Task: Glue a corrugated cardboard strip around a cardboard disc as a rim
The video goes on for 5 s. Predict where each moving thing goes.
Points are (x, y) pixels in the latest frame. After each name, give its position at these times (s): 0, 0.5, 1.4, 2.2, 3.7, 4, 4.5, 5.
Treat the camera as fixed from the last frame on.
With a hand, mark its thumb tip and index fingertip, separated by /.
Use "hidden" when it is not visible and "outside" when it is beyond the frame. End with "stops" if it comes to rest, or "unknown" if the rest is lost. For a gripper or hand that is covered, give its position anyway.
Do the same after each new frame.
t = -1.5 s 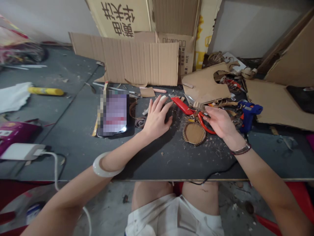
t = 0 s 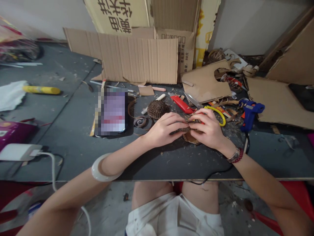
left hand: (184, 132)/(188, 128) (183, 129)/(187, 125) (184, 132)/(188, 128) (183, 129)/(185, 123) (184, 129)/(184, 124) (181, 127)/(182, 128) stops
right hand: (192, 127)/(187, 130) (191, 126)/(184, 122) (191, 128)/(188, 131) (191, 125)/(187, 120) (189, 129)/(184, 126) (187, 131)/(183, 128) stops

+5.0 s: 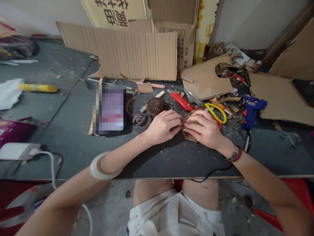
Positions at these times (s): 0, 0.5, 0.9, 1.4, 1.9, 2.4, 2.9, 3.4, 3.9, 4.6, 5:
corrugated cardboard strip: (186, 125) (186, 125) (188, 125) (181, 116) (182, 115) (186, 129) (187, 134) (186, 124) (186, 131) (188, 132) (189, 132)
rimmed cardboard disc: (193, 132) (193, 132) (193, 132) (184, 130) (170, 131) (160, 128) stops
red and yellow scissors: (203, 105) (203, 105) (203, 105) (203, 105) (203, 105) (201, 105) (201, 105) (203, 101) (218, 102) (227, 100) (224, 101)
left hand: (180, 125)/(181, 127) (180, 125)/(181, 127) (180, 124)/(180, 126) (178, 118)/(177, 118) (178, 116)/(176, 117) (187, 133)/(187, 127) (188, 137)/(184, 133) (183, 127)/(188, 121) (185, 135)/(184, 132) stops
right hand: (187, 130)/(183, 128) (188, 129)/(183, 127) (185, 133)/(187, 118) (185, 137)/(182, 117) (186, 131)/(184, 118) (208, 113)/(207, 103) (208, 116)/(209, 106) (204, 110)/(212, 104) (207, 103)/(206, 118) (210, 106)/(207, 123) (209, 106)/(207, 125)

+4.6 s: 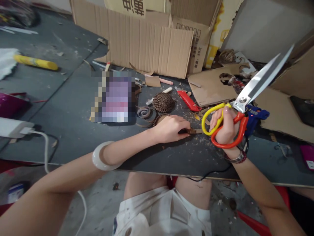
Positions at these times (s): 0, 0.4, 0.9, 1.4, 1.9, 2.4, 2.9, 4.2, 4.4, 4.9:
red and yellow scissors: (239, 106) (236, 106) (245, 108) (239, 107) (247, 107) (241, 106) hidden (225, 113) (217, 114) (218, 114)

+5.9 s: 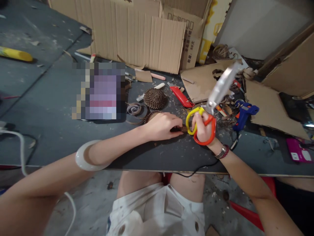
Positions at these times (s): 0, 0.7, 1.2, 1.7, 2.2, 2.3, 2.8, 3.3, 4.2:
corrugated cardboard strip: (183, 130) (184, 130) (185, 129) (185, 129) (186, 129) (186, 130) (187, 126) (188, 120) (186, 123)
red and yellow scissors: (210, 109) (214, 106) (215, 107) (218, 105) (219, 94) (220, 91) (199, 78) (200, 81) (200, 81)
left hand: (182, 132)/(179, 129) (183, 132)/(178, 129) (183, 132)/(178, 129) (183, 132)/(177, 129) (182, 133)/(177, 129) (182, 133)/(178, 129) (181, 130)/(179, 127) (183, 123)/(179, 119) (182, 128)/(177, 126)
right hand: (200, 110)/(198, 123) (202, 108)/(202, 123) (202, 111)/(204, 124) (204, 111)/(205, 125) (208, 100)/(208, 114) (209, 97)/(215, 107) (212, 79)/(210, 71) (191, 121)/(186, 118) (189, 126)/(187, 121)

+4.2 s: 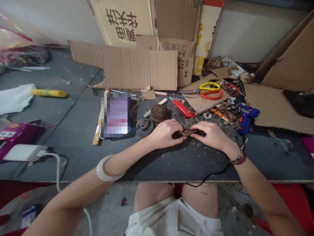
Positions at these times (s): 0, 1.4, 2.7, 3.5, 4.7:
corrugated cardboard strip: (189, 132) (192, 133) (197, 133) (192, 131) (192, 131)
red and yellow scissors: (197, 92) (197, 92) (197, 92) (198, 92) (209, 126)
small cardboard square: (149, 95) (149, 95) (187, 132) (183, 123) (172, 109)
left hand: (186, 137)/(181, 136) (168, 116)/(169, 105) (184, 130)/(184, 124) (179, 126)/(177, 114) (171, 111)/(168, 116)
right hand: (193, 135)/(190, 130) (195, 132)/(193, 135) (195, 133)/(193, 133) (212, 94)/(209, 90) (219, 137)/(216, 140)

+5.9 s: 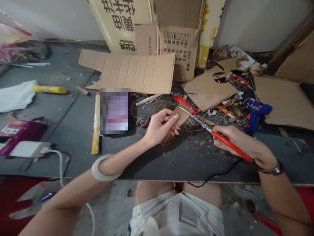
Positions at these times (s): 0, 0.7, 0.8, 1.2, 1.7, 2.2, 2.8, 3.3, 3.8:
red and yellow scissors: (207, 128) (206, 127) (206, 127) (204, 127) (204, 128) (204, 129) (208, 141) (209, 144) (221, 120)
small cardboard square: (182, 114) (182, 114) (182, 114) (181, 114) (183, 117) (183, 119) (185, 136) (185, 141) (170, 88)
left hand: (180, 115)/(175, 119) (181, 116)/(176, 121) (180, 116)/(176, 121) (180, 114)/(175, 122) (181, 118)/(175, 128) (183, 119)/(176, 131) (187, 138)/(175, 148) (188, 141)/(176, 152) (176, 101)/(173, 119)
right hand: (210, 145)/(219, 143) (210, 144)/(218, 143) (209, 144)/(218, 143) (207, 143)/(217, 142) (209, 145)/(216, 143) (208, 146)/(216, 143) (216, 155)/(224, 156) (216, 157)/(225, 159) (225, 129)/(231, 137)

